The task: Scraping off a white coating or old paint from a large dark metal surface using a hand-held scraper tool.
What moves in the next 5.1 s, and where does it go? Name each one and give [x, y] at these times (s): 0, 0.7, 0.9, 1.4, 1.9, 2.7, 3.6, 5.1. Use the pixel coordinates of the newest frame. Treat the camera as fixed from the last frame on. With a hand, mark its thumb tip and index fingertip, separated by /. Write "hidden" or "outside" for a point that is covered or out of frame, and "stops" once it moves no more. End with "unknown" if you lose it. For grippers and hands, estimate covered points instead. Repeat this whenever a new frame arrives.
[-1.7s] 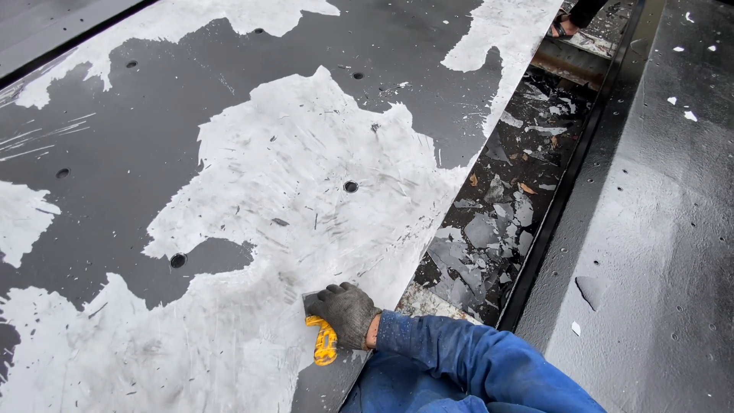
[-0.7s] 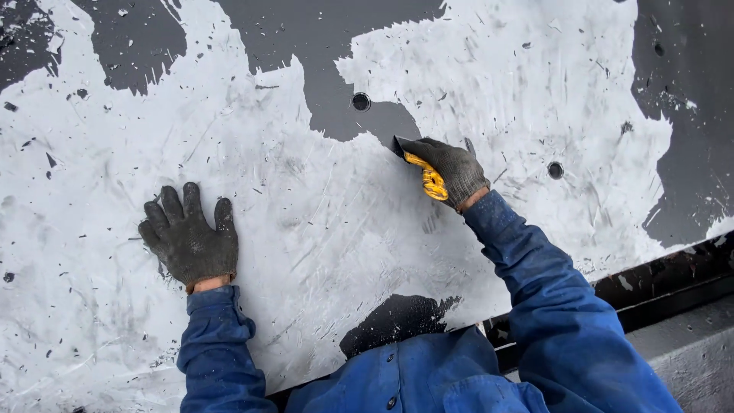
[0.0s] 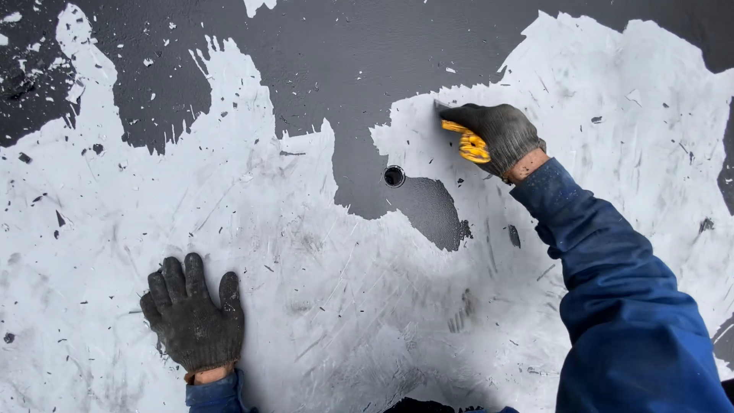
yellow-handled metal scraper: [456, 128] [448, 95] [432, 137] [386, 101] [378, 121] [306, 158] [278, 196] [309, 115]
left hand: [230, 271]/[191, 253] [222, 275]/[183, 256] [221, 271]/[181, 253] [219, 270]/[179, 254] [220, 269]/[180, 252] [220, 271]/[180, 254] [221, 270]/[182, 250] [278, 198]/[250, 177]
right hand: [458, 125]/[441, 99] [454, 108]/[445, 87] [436, 128]/[421, 108] [389, 129]/[383, 96] [384, 128]/[368, 105] [307, 134]/[280, 113] [274, 176]/[257, 160] [317, 113]/[316, 98]

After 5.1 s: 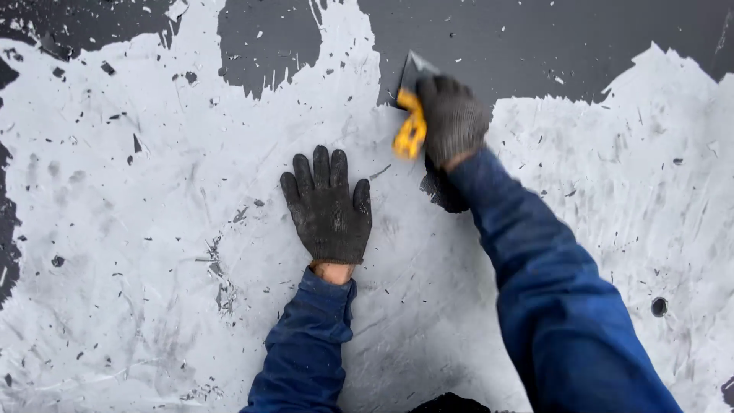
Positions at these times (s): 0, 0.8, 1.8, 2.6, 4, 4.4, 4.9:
yellow-handled metal scraper: [411, 103] [407, 117] [377, 160] [377, 161] [389, 166] [411, 56] [371, 101]
left hand: [367, 182]/[341, 154] [373, 178]/[346, 151] [373, 175]/[346, 147] [323, 183]/[325, 149] [378, 178]/[352, 148] [377, 184]/[349, 158] [379, 183]/[350, 151]
right hand: [421, 103]/[423, 88] [408, 122]/[388, 111] [389, 148]/[384, 126] [381, 146]/[380, 119] [404, 158]/[403, 119] [418, 84]/[419, 77] [381, 118]/[381, 99]

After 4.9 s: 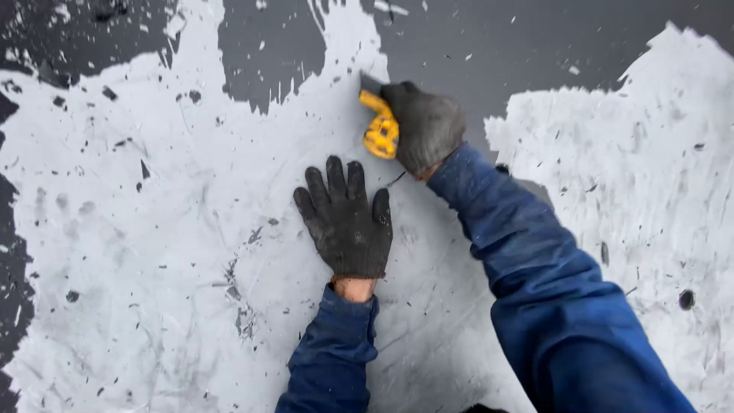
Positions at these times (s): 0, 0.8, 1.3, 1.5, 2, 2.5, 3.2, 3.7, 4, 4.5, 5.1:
yellow-handled metal scraper: [376, 106] [419, 126] [403, 184] [423, 139] [385, 70] [409, 98] [387, 170] [377, 111] [385, 100] [390, 125] [336, 122]
left hand: [388, 190]/[357, 159] [384, 191]/[356, 163] [387, 192]/[359, 163] [384, 194]/[360, 161] [389, 191]/[358, 164] [388, 191]/[358, 163] [362, 201]/[340, 167] [380, 197]/[352, 168] [384, 194]/[355, 163] [380, 197]/[352, 167] [378, 193]/[348, 161]
right hand: [387, 123]/[386, 104] [413, 129]/[406, 107] [400, 152]/[395, 132] [424, 126]/[410, 105] [398, 96]/[385, 78] [408, 133]/[410, 96] [404, 151]/[412, 142] [392, 123]/[395, 102] [391, 111]/[388, 94] [399, 116]/[412, 96] [337, 123]/[327, 108]

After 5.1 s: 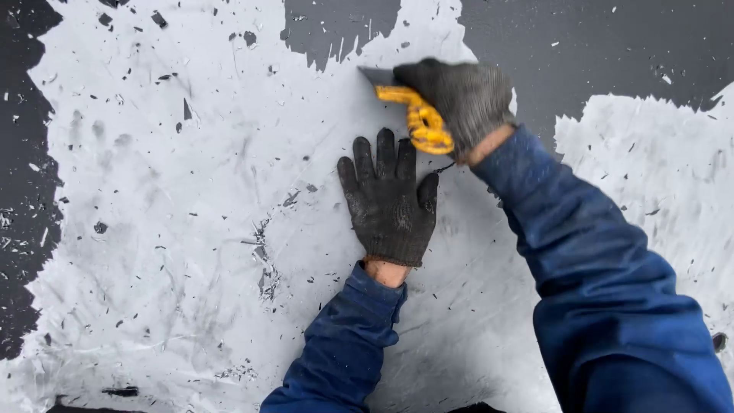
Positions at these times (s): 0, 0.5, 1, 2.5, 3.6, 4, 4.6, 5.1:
yellow-handled metal scraper: [404, 99] [361, 132] [346, 117] [310, 109] [380, 108] [498, 285] [465, 283] outside
left hand: [430, 181]/[406, 142] [409, 174]/[394, 140] [434, 176]/[402, 136] [425, 180]/[395, 141] [431, 194]/[412, 150] [442, 187]/[418, 143] outside outside
right hand: [404, 100]/[397, 81] [363, 120]/[369, 96] [362, 107]/[362, 88] [317, 96]/[313, 75] [358, 116]/[367, 61] [485, 248]/[484, 221] [466, 265]/[462, 247] outside

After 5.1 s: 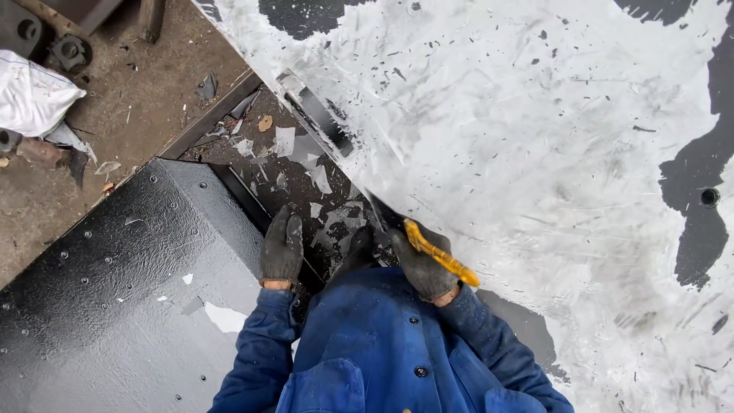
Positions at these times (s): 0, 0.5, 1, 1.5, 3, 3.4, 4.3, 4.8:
yellow-handled metal scraper: [416, 237] [475, 227] [436, 216] [328, 219] [302, 178] [287, 152] [284, 169] [285, 156]
left hand: [299, 222]/[289, 212] [302, 138]/[288, 116] [317, 143]/[294, 128] [260, 215]/[293, 200] [276, 156]/[284, 165] [265, 133]/[275, 147] [269, 144]/[273, 159] [267, 134]/[275, 149]
right hand: [392, 238]/[398, 221] [449, 241]/[462, 219] [418, 226]/[414, 204] [315, 203]/[301, 190] [311, 171]/[312, 176] [285, 142]/[286, 144] [271, 154]/[290, 163] [284, 145]/[289, 151]

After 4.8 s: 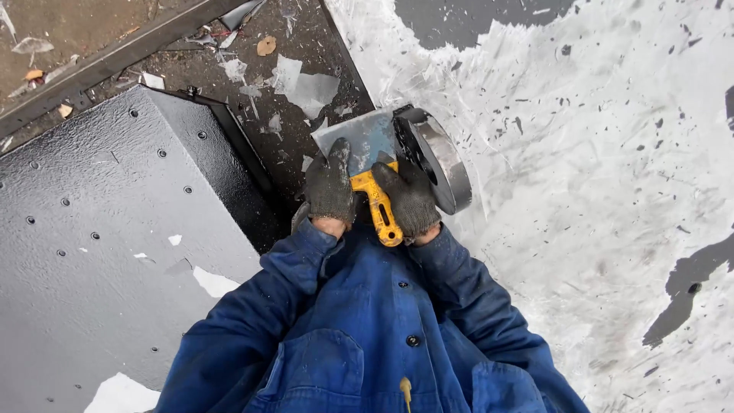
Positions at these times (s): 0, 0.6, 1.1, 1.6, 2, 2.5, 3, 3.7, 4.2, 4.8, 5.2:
yellow-handled metal scraper: [368, 177] [370, 177] [376, 206] [398, 237] [456, 291] [512, 310] [543, 334] [669, 297] [648, 294] [643, 292] [672, 282]
left hand: [352, 144]/[345, 151] [353, 146]/[344, 153] [365, 171]/[354, 179] [379, 207]/[372, 215] [434, 276]/[438, 261] [523, 278]/[502, 279] [561, 282]/[564, 271] [579, 292]/[601, 292] [576, 291]/[596, 290] [576, 291]/[600, 292] [575, 288]/[592, 288]
right hand: [380, 174]/[376, 175] [385, 179]/[378, 173] [384, 210]/[386, 194] [425, 233]/[415, 225] [525, 306]/[520, 276] [559, 347]/[583, 328] [539, 335]/[570, 330] [658, 300]/[673, 293] [654, 300]/[663, 297] [653, 300]/[661, 294] [670, 284]/[673, 279]

